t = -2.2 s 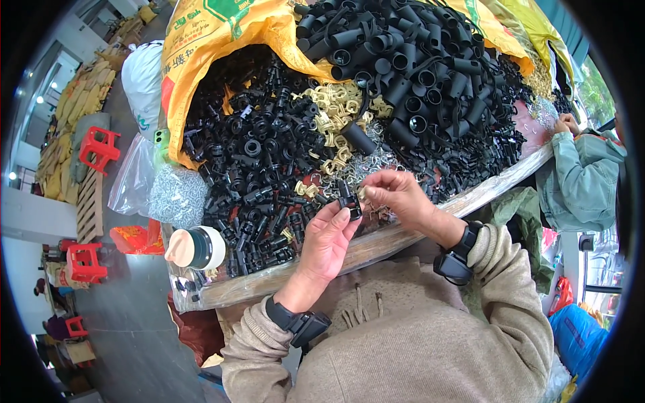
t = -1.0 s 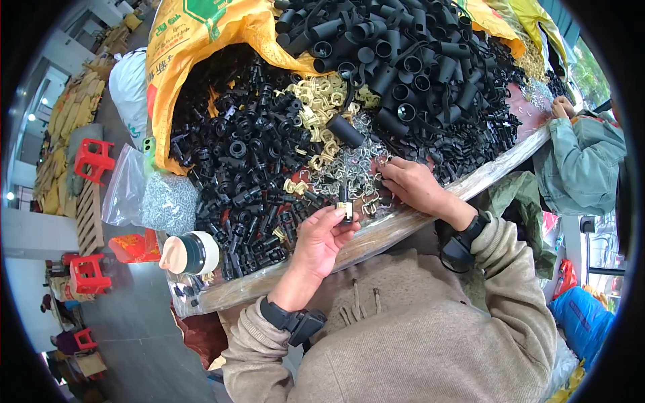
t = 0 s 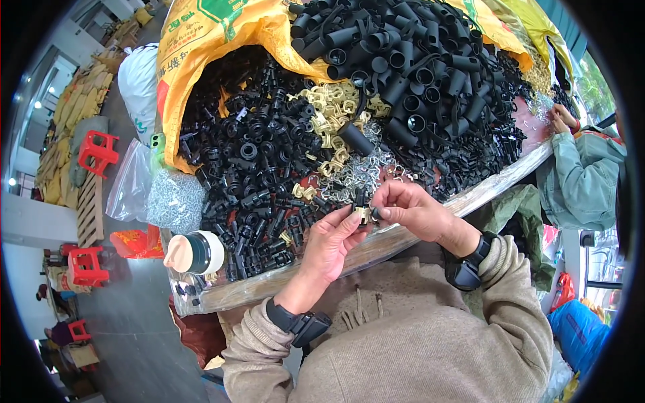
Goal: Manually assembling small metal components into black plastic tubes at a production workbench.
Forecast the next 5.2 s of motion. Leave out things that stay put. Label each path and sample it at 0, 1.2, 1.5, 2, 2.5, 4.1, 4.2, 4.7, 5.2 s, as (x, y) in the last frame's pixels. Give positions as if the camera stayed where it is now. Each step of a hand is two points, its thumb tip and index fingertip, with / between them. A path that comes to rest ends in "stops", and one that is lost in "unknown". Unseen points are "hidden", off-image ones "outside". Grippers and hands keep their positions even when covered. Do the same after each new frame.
black plastic valve core: (360, 206) (362, 207) (355, 209) (361, 220) (358, 230) (352, 217) (353, 219) hidden hidden
cream plastic clip: (362, 215) (357, 216) (349, 217) (349, 223) (358, 231) hidden hidden hidden hidden
black plastic tube with strap: (356, 139) (356, 137) (404, 121) (405, 201) (385, 232) (377, 235) (377, 236) (378, 226) (384, 228)
left hand: (355, 216)/(360, 208) (355, 215)/(362, 214) (348, 217)/(352, 207) (353, 224)/(357, 212) (361, 233)/(362, 221) (362, 234)/(357, 204) (361, 234)/(358, 207) (360, 221)/(350, 194) (369, 230)/(348, 197)
right hand: (382, 214)/(374, 207) (367, 150)/(364, 127) (412, 138)/(412, 112) (414, 189)/(403, 179) (386, 248)/(374, 220) (399, 233)/(348, 199) (392, 225)/(349, 200) (395, 214)/(357, 193) (387, 241)/(368, 206)

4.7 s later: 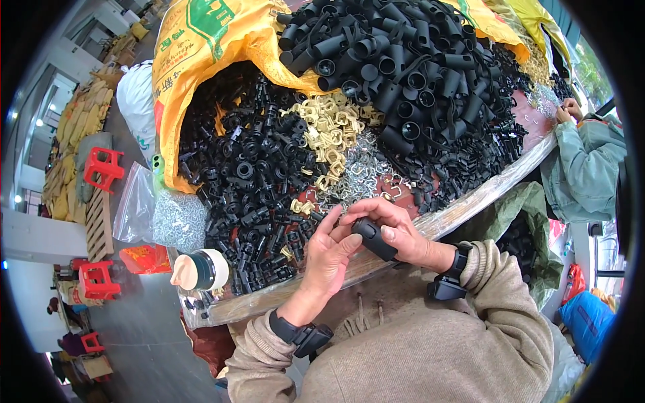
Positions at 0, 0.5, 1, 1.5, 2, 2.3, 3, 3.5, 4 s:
black plastic tube with strap: (375, 239) (381, 241) (380, 236) (389, 232) (378, 230) (373, 229) (365, 244) (365, 258) (366, 248)
left hand: (357, 235)/(348, 207) (366, 243)/(346, 210) (370, 237)/(354, 209) (391, 236)/(372, 202) (387, 241)/(362, 197) (382, 238)/(359, 200) (373, 252)/(368, 217) (382, 271)/(384, 237) (382, 262)/(386, 239)
right hand: (388, 230)/(352, 208) (382, 256)/(363, 221) (371, 267)/(361, 224) (385, 259)/(376, 201) (375, 253)/(373, 189) (369, 257)/(369, 192) (389, 269)/(370, 225) (414, 285)/(380, 276) (421, 236)/(382, 252)

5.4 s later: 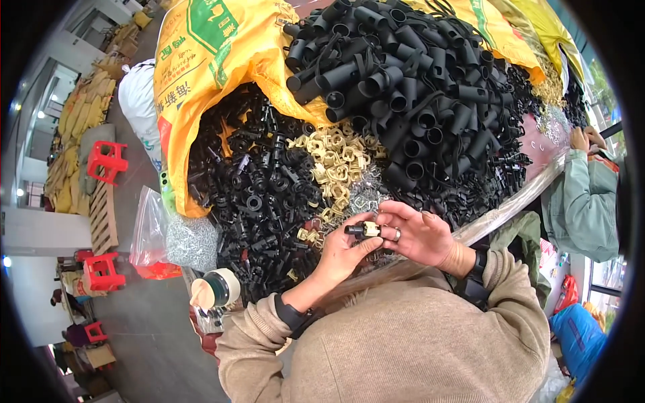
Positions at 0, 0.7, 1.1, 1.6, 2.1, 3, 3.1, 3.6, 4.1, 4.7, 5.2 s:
black plastic valve core: (359, 231) (330, 234) (338, 246) (352, 250) (372, 250) (376, 243) (373, 244) (367, 251) (373, 260) stops
cream plastic clip: (372, 230) (337, 238) (341, 251) (354, 258) (373, 258) (370, 252) (367, 253) (357, 252) (373, 260) (373, 260) hidden
black plastic tube with strap: hidden (385, 235) (431, 209) (432, 211) (432, 211) (431, 205) (434, 199) (447, 187) (399, 262) (394, 267) (395, 280)
small black plastic insert: hidden hidden (403, 244) (396, 240) (380, 256) (386, 253) (385, 254) hidden hidden hidden hidden
left hand: (378, 239)/(371, 216) (334, 238)/(336, 226) (340, 254)/(346, 237) (352, 261)/(353, 244) (374, 263)/(376, 243) (371, 257)/(374, 239) (368, 257)/(370, 239) (357, 252)/(360, 240) (373, 264)/(374, 251) (377, 266)/(378, 250) (387, 281)/(370, 233)
right hand: (428, 213)/(382, 205) (389, 242)/(382, 225) (426, 214)/(426, 200) (400, 244)/(396, 234) (382, 262)/(380, 247) (435, 212)/(439, 189) (437, 209)/(442, 186) (434, 198)/(425, 187) (396, 275)/(391, 247) (388, 280)/(388, 254) (393, 306)/(382, 257)

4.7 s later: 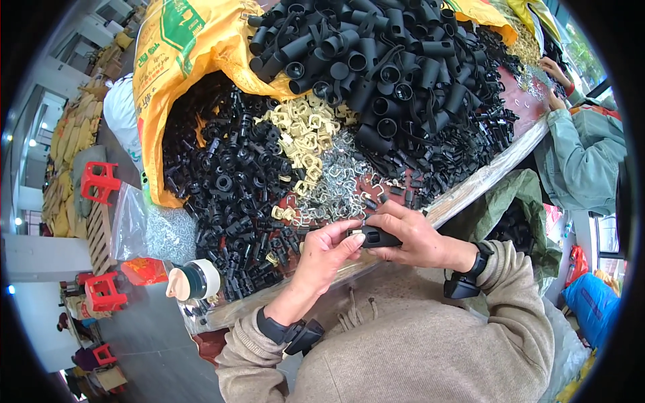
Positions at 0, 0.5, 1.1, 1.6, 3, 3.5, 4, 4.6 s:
black plastic valve core: hidden hidden hidden hidden hidden hidden (299, 206) (327, 232)
silver metal spring clip: hidden hidden hidden hidden hidden hidden (373, 186) (371, 215)
left hand: (361, 238)/(360, 223) (373, 253)/(348, 202) (370, 243)/(349, 197) (315, 204)/(328, 191) (294, 202)/(291, 187) (286, 201)/(283, 193) (285, 219)/(288, 198) (330, 234)/(337, 217)
right hand: (376, 254)/(370, 222) (383, 281)/(359, 220) (407, 259)/(350, 207) (409, 238)/(344, 203) (512, 237)/(520, 221) (363, 224)/(364, 219) (381, 202)/(382, 195) (369, 202)/(369, 204)

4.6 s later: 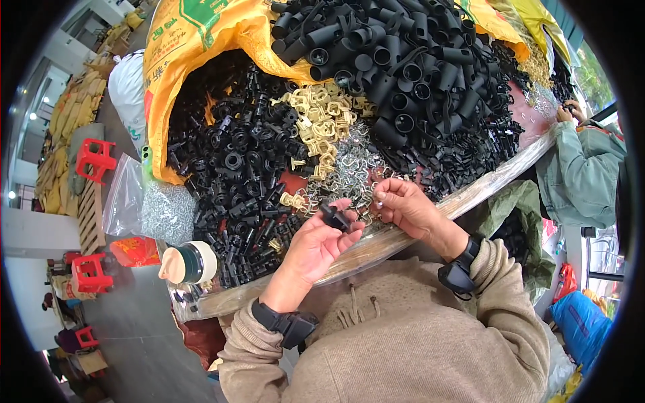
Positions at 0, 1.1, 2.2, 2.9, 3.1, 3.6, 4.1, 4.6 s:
black plastic valve core: (336, 218) (352, 216) (356, 208) (370, 232) (370, 223) (351, 214) (355, 203) (370, 218)
silver metal spring clip: (379, 205) (366, 208) (370, 210) hidden hidden hidden hidden hidden
silver metal spring clip: hidden hidden hidden hidden hidden (370, 179) (368, 196) (375, 203)
left hand: (339, 219)/(346, 204) (367, 217)/(365, 209) (347, 211)/(364, 202) (369, 234)/(382, 229) (363, 232)/(375, 226) (344, 221)/(353, 215) (345, 212)/(356, 202) (356, 223)/(371, 211)
right hand: (378, 192)/(377, 194) (374, 207)/(370, 204) (381, 219)/(383, 213) (381, 240)/(385, 235) (381, 227)/(386, 221) (377, 187)/(377, 178) (377, 195)/(373, 194) (380, 206)/(375, 207)

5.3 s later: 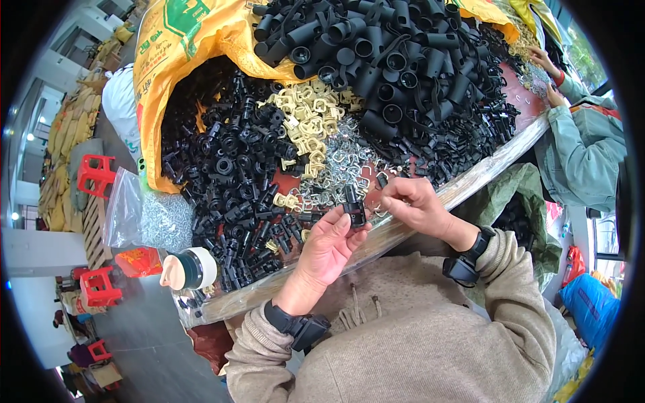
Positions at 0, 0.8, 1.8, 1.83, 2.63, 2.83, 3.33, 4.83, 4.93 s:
black plastic valve core: (354, 208) (365, 215) (309, 211) (309, 210) (308, 208) (308, 207) (314, 196) (349, 203) (353, 205)
left hand: (346, 217)/(358, 206) (358, 227)/(367, 217) (312, 226)/(313, 216) (312, 225)/(313, 215) (310, 221)/(309, 211) (309, 220)/(307, 210) (313, 207)/(313, 197) (347, 218)/(351, 204) (348, 220)/(354, 206)
right hand: (381, 208)/(385, 202) (376, 226)/(382, 221) (325, 189)/(327, 185) (326, 186)/(328, 184) (319, 173)/(318, 162) (320, 172)/(319, 164) (342, 174)/(343, 168) (371, 201)/(370, 206) (370, 207)/(369, 212)

